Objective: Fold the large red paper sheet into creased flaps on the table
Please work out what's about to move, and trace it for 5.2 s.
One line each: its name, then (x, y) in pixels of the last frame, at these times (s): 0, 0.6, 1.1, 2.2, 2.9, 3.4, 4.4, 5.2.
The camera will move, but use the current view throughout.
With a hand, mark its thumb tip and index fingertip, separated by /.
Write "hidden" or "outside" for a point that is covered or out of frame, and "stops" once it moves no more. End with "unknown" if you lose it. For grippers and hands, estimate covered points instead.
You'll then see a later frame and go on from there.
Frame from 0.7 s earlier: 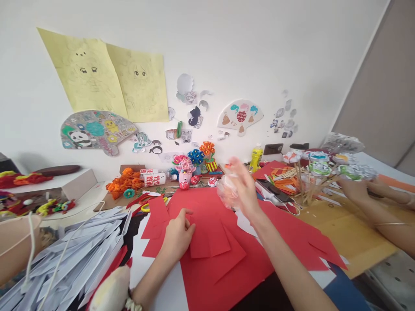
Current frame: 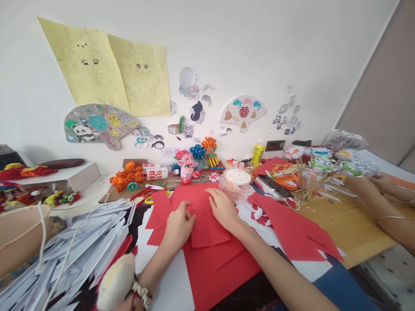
red paper sheet with creased flaps: (207, 225) (204, 223) (203, 219) (201, 216) (199, 217) (199, 216) (200, 217) (204, 209)
left hand: (191, 218)/(194, 208) (191, 220)/(195, 210) (189, 212)/(191, 206) (198, 211)/(192, 204) (190, 224)/(190, 209) (190, 227)/(189, 214) (196, 215)/(194, 210) (193, 208)/(192, 198)
right hand: (211, 201)/(205, 193) (211, 207)/(207, 195) (210, 199)/(204, 192) (214, 210)/(205, 197) (211, 209)/(206, 197) (210, 207)/(206, 197) (207, 205)/(202, 202) (213, 196)/(209, 193)

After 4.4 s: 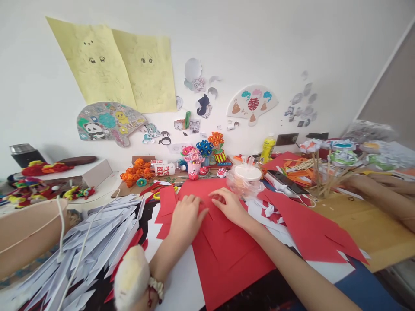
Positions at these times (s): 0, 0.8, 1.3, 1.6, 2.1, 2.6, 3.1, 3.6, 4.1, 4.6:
red paper sheet with creased flaps: (207, 212) (211, 204) (209, 209) (208, 204) (209, 199) (238, 233) (206, 195) (208, 196) (209, 192) (206, 199)
left hand: (203, 209)/(201, 205) (201, 202)/(199, 192) (171, 197)/(169, 192) (199, 201)/(196, 200) (200, 199)/(194, 208) (223, 218)/(218, 224) (199, 192)/(192, 202) (195, 195)/(196, 192) (213, 203)/(210, 189) (209, 198)/(206, 202)
right hand: (214, 200)/(210, 197) (221, 190)/(216, 188) (214, 205)/(213, 197) (213, 199)/(211, 187) (224, 184)/(220, 180) (221, 193)/(218, 189) (223, 184)/(218, 185) (213, 195)/(214, 199) (213, 192)/(213, 203) (211, 195)/(214, 201)

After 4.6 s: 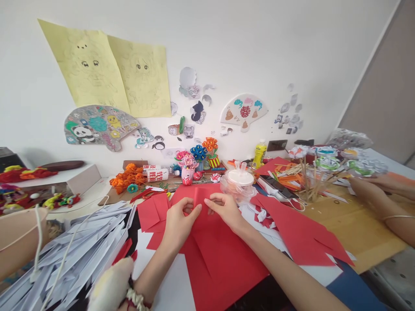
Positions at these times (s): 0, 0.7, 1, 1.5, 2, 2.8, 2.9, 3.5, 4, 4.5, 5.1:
red paper sheet with creased flaps: (200, 206) (199, 208) (199, 209) (199, 209) (198, 209) (197, 219) (198, 219) (200, 220) (200, 218) (198, 213) (202, 208)
left hand: (203, 204)/(200, 208) (202, 203)/(200, 207) (202, 204)/(200, 207) (201, 203)/(199, 208) (201, 204)/(200, 207) (193, 198)/(189, 212) (192, 198)/(188, 212) (191, 196)/(185, 213) (197, 199)/(189, 217) (197, 201)/(187, 219) (200, 210)/(188, 221)
right hand: (205, 201)/(208, 207) (205, 204)/(208, 210) (204, 205)/(207, 209) (204, 204)/(205, 210) (205, 204)/(205, 210) (204, 212)/(205, 219) (204, 213)/(206, 219) (204, 213)/(207, 218) (205, 210)/(207, 216) (206, 207)/(208, 213) (210, 200)/(211, 206)

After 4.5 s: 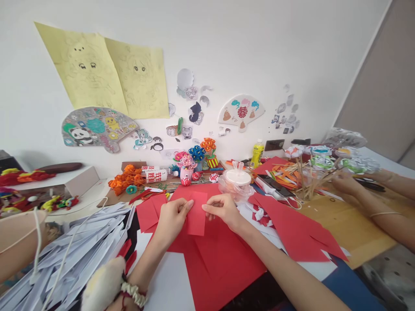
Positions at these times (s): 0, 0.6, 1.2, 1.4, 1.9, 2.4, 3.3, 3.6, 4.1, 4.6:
red paper sheet with creased flaps: (196, 213) (200, 208) (203, 203) (199, 205) (200, 229) (203, 220) (204, 229) (209, 233) (182, 207) (194, 212)
left hand: (195, 202)/(185, 219) (198, 210)/(186, 221) (196, 209)/(189, 222) (194, 204)/(191, 214) (199, 211)/(196, 221) (191, 216)/(187, 224) (197, 205)/(195, 218) (201, 208)/(197, 221) (160, 188)/(162, 191) (192, 203)/(194, 206)
right hand: (203, 207)/(206, 213) (208, 201)/(209, 206) (209, 198)/(210, 203) (206, 200)/(208, 206) (200, 208)/(203, 211) (204, 201)/(208, 205) (199, 212)/(199, 218) (202, 214)/(206, 221) (204, 202)/(201, 208) (205, 201)/(206, 203)

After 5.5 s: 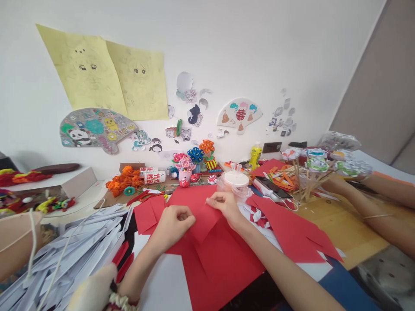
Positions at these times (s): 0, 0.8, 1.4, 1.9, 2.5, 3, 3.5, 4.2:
red paper sheet with creased flaps: (204, 220) (203, 229) (199, 220) (192, 203) (197, 234) (196, 233) (197, 232) (199, 226)
left hand: (189, 221)/(189, 228) (196, 209)/(184, 222) (190, 206)/(183, 218) (182, 197)/(181, 200) (198, 213)/(196, 218) stops
right hand: (207, 201)/(210, 206) (199, 216)/(200, 221) (205, 217)/(208, 225) (203, 199)/(203, 206) (197, 215)/(216, 214) (198, 213)/(214, 214) (198, 212)/(210, 218) (199, 208)/(201, 214)

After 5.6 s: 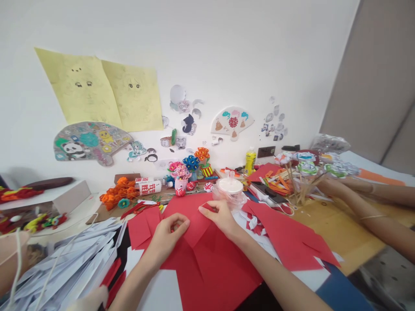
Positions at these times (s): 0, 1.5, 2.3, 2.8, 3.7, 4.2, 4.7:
red paper sheet with creased flaps: (197, 226) (202, 239) (197, 221) (193, 228) (194, 246) (199, 233) (199, 217)
left hand: (191, 220)/(190, 227) (192, 222)/(197, 220) (189, 216)/(188, 222) (188, 219)/(187, 225) (194, 226)/(191, 236) (188, 228)/(184, 237) (183, 227)/(181, 235)
right hand: (200, 208)/(212, 216) (196, 221)/(202, 231) (198, 217)/(200, 223) (199, 214)/(203, 221) (193, 223)/(199, 230) (199, 208)/(206, 220) (207, 200)/(207, 210)

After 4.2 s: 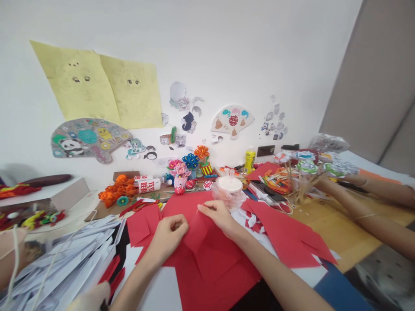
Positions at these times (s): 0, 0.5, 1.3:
red paper sheet with creased flaps: (198, 232) (198, 215) (202, 219)
left hand: (187, 226)/(183, 235) (182, 225)/(181, 233) (192, 220)/(192, 227)
right hand: (198, 206)/(205, 218) (206, 198)/(206, 209) (196, 214)/(196, 226)

